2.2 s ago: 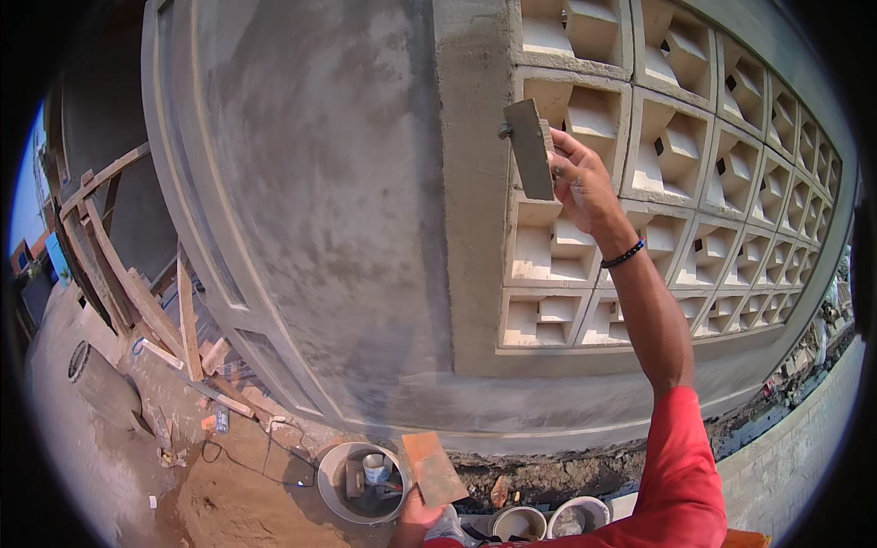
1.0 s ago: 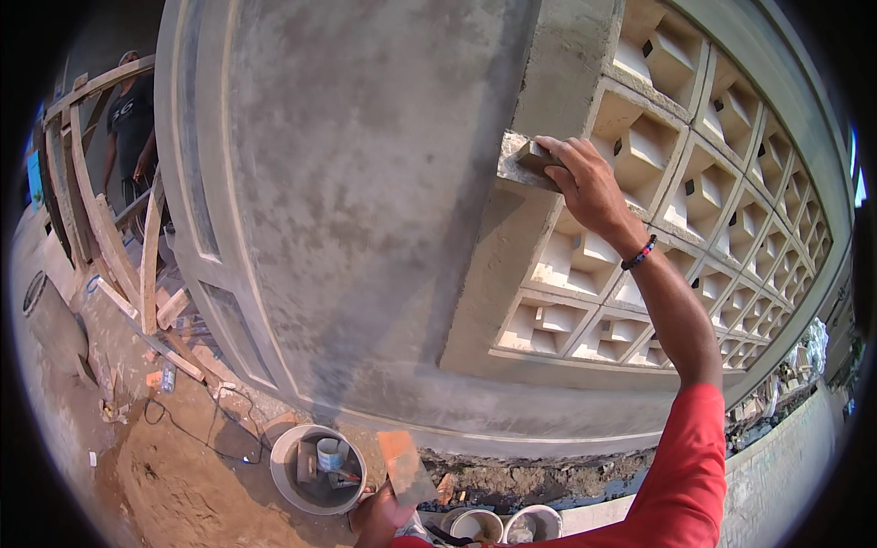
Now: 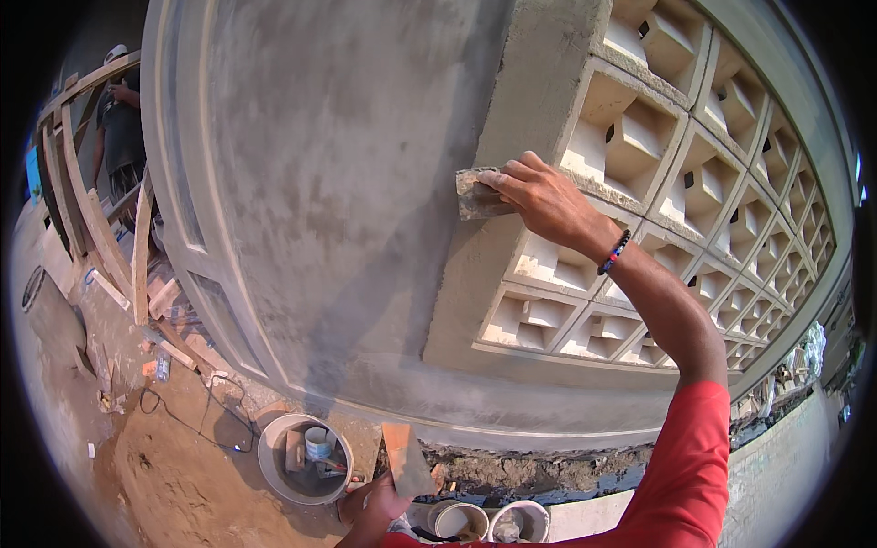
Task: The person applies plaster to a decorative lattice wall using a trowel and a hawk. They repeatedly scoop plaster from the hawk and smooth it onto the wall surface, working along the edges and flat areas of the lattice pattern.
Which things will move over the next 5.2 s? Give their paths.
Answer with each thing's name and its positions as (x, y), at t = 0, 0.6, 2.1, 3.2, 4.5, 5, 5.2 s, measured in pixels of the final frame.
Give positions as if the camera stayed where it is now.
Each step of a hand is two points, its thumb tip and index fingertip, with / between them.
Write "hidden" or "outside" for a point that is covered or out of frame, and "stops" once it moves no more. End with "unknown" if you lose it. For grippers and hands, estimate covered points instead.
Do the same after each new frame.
small cement-covered trowel: (484, 193) (472, 277) (487, 188) (458, 437) (451, 530) (440, 448) (431, 386)
large orange rectangular plastering hawk: (407, 459) (408, 471) (397, 501) (379, 524) (368, 539) (263, 307) (261, 206)
left hand: (406, 476)/(416, 472) (393, 481)/(407, 475) (388, 508)/(399, 499) (370, 530)/(382, 521) (368, 545)/(365, 538) (274, 334)/(252, 295) (272, 228)/(262, 189)
right hand: (514, 177)/(491, 156) (500, 276)/(476, 255) (510, 216)/(497, 190) (468, 433)/(459, 425) (453, 530)/(451, 522) (434, 448)/(443, 440) (429, 388)/(443, 383)

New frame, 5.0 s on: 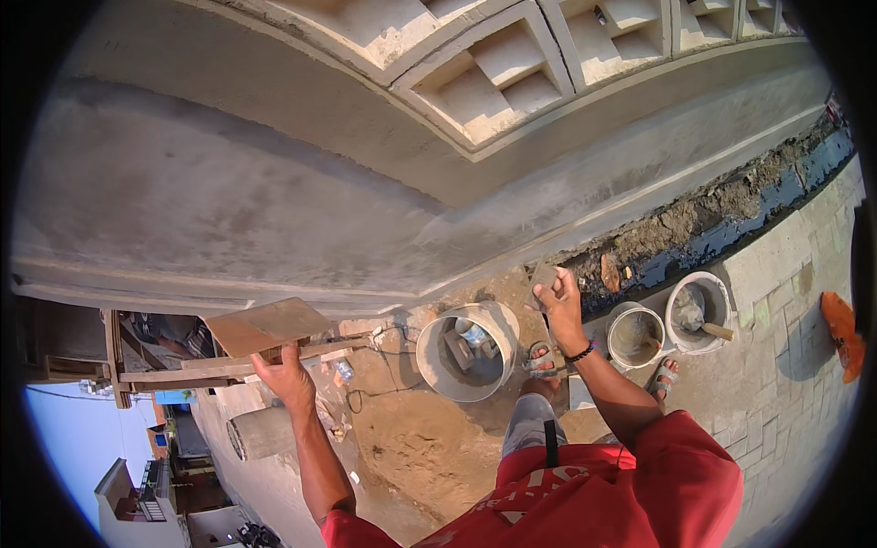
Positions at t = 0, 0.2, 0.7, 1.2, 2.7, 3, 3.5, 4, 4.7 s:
small cement-covered trowel: (545, 285) (482, 231) (422, 228) (411, 263) (397, 206) (385, 167) (386, 195) (408, 186) (414, 177)
large orange rectangular plastering hawk: (267, 327) (198, 285) (130, 224) (133, 214) (132, 207) (129, 208) (132, 201) (83, 203) (71, 188)
left hand: (288, 338)/(258, 326) (215, 286)/(190, 275) (131, 237)/(131, 219) (119, 222)/(117, 193) (129, 224)/(127, 194) (126, 224)/(126, 195) (126, 219)/(125, 189) (97, 205)/(92, 184) (84, 184)/(78, 159)
right hand: (538, 290)/(545, 273) (480, 236)/(494, 218) (427, 224)/(443, 207) (414, 271)/(429, 256) (403, 202)/(419, 182) (392, 172)/(410, 149) (393, 198)/(404, 174) (411, 195)/(421, 168) (419, 191)/(431, 166)

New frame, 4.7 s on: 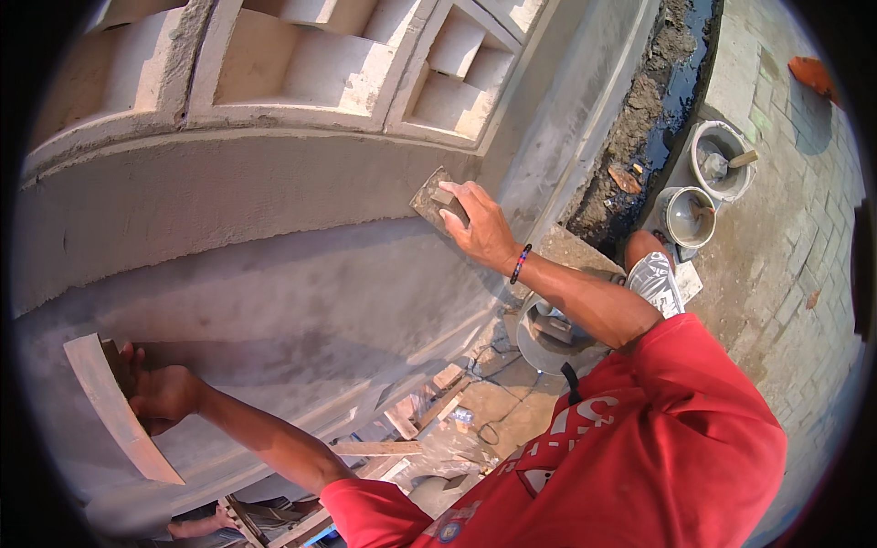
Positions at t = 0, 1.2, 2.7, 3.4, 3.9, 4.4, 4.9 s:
small cement-covered trowel: (440, 201) (499, 162) (463, 185) (479, 221) (485, 179) (477, 206) (466, 235)
left hand: (128, 402)/(105, 383) (132, 400)/(113, 373) (126, 386)/(110, 376) stops
right hand: (452, 211)/(447, 182) (497, 151)/(493, 148) (467, 195)/(475, 169) (480, 224)/(481, 200) (484, 198)/(489, 175) (479, 211)/(484, 188) (470, 230)/(475, 205)

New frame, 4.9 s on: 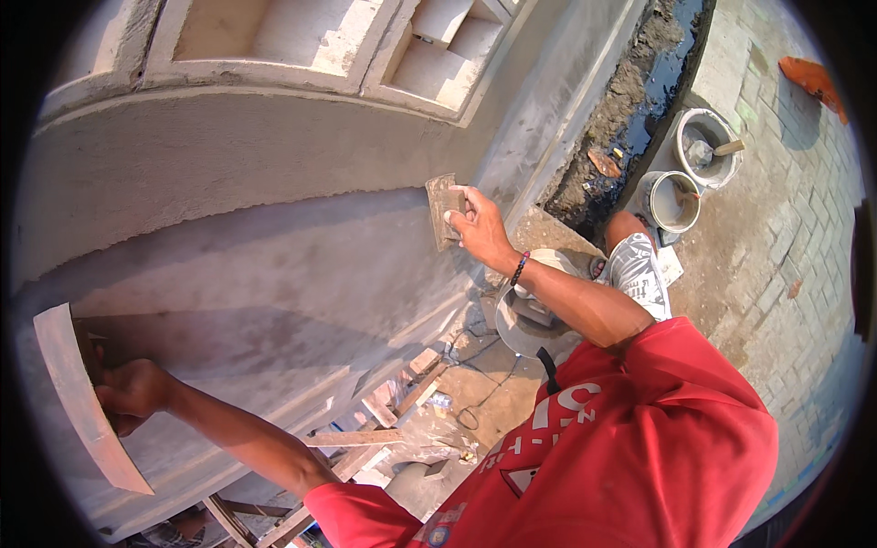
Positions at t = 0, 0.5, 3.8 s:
small cement-covered trowel: (445, 211) (451, 145) (401, 78)
large orange rectangular plastering hawk: (82, 403) (87, 406) (108, 370)
left hand: (91, 387)/(77, 378) (96, 389)/(82, 379) (116, 352)/(108, 345)
right hand: (451, 205)/(456, 180) (445, 165)/(451, 140) (383, 51)/(383, 52)

